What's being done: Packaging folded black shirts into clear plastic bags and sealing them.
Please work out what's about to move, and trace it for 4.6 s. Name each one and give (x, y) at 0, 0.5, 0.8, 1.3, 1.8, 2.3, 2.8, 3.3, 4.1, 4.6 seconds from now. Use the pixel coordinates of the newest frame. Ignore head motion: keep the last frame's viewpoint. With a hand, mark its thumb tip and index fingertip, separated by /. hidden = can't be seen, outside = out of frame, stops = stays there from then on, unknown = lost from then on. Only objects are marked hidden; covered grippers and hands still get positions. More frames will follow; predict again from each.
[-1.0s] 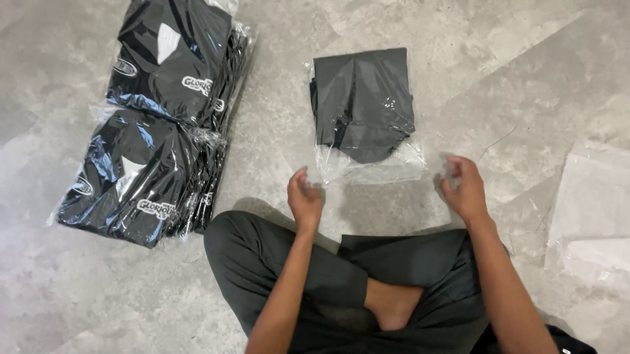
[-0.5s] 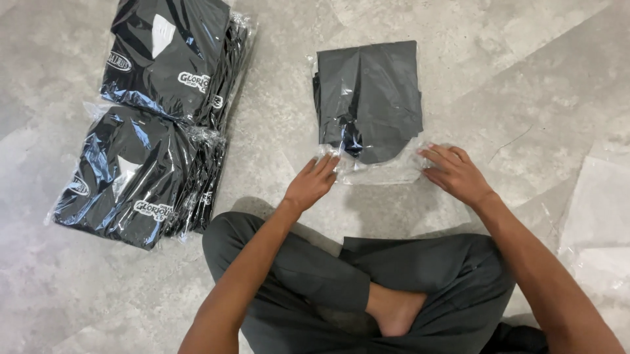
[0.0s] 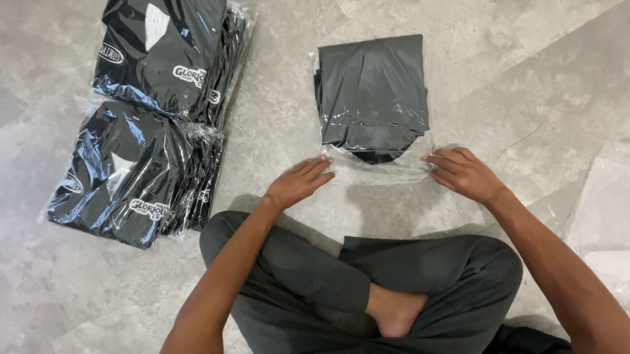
folded black shirt in clear plastic bag: (373, 102) (372, 105) (368, 108) (368, 112) (366, 110) stops
left hand: (314, 182)/(330, 172) (318, 183)/(322, 180) (322, 181)/(315, 180) (322, 164)/(313, 166) (320, 146)/(314, 127) (371, 153)/(362, 117) stops
right hand: (431, 173)/(436, 171) (428, 177)/(432, 175) (433, 168)/(435, 171) (420, 159)/(426, 157) (424, 122)/(429, 107) (367, 158)/(359, 120) (370, 158)/(362, 118) (370, 158)/(362, 117) (370, 160)/(361, 118) (366, 154)/(361, 113)

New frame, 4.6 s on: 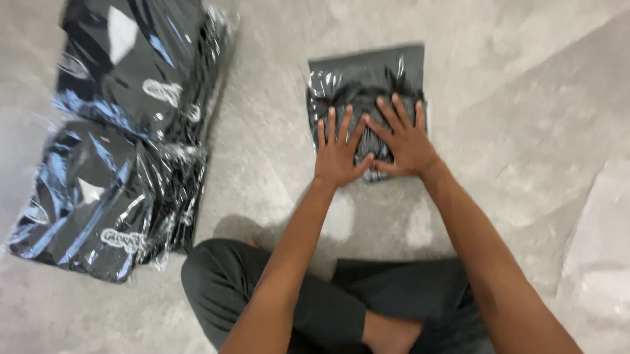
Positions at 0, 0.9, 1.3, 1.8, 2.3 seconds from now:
folded black shirt in clear plastic bag: (366, 110) (395, 134) (396, 154) (353, 176) (211, 250)
left hand: (373, 154)/(365, 117) (359, 123)/(371, 121) (364, 160)/(347, 140) (307, 170)/(292, 144) (153, 278)/(132, 252)
right hand: (370, 161)/(365, 116) (426, 188)/(444, 172) (451, 167)/(462, 159) (385, 166)/(392, 168) (274, 219)/(269, 210)

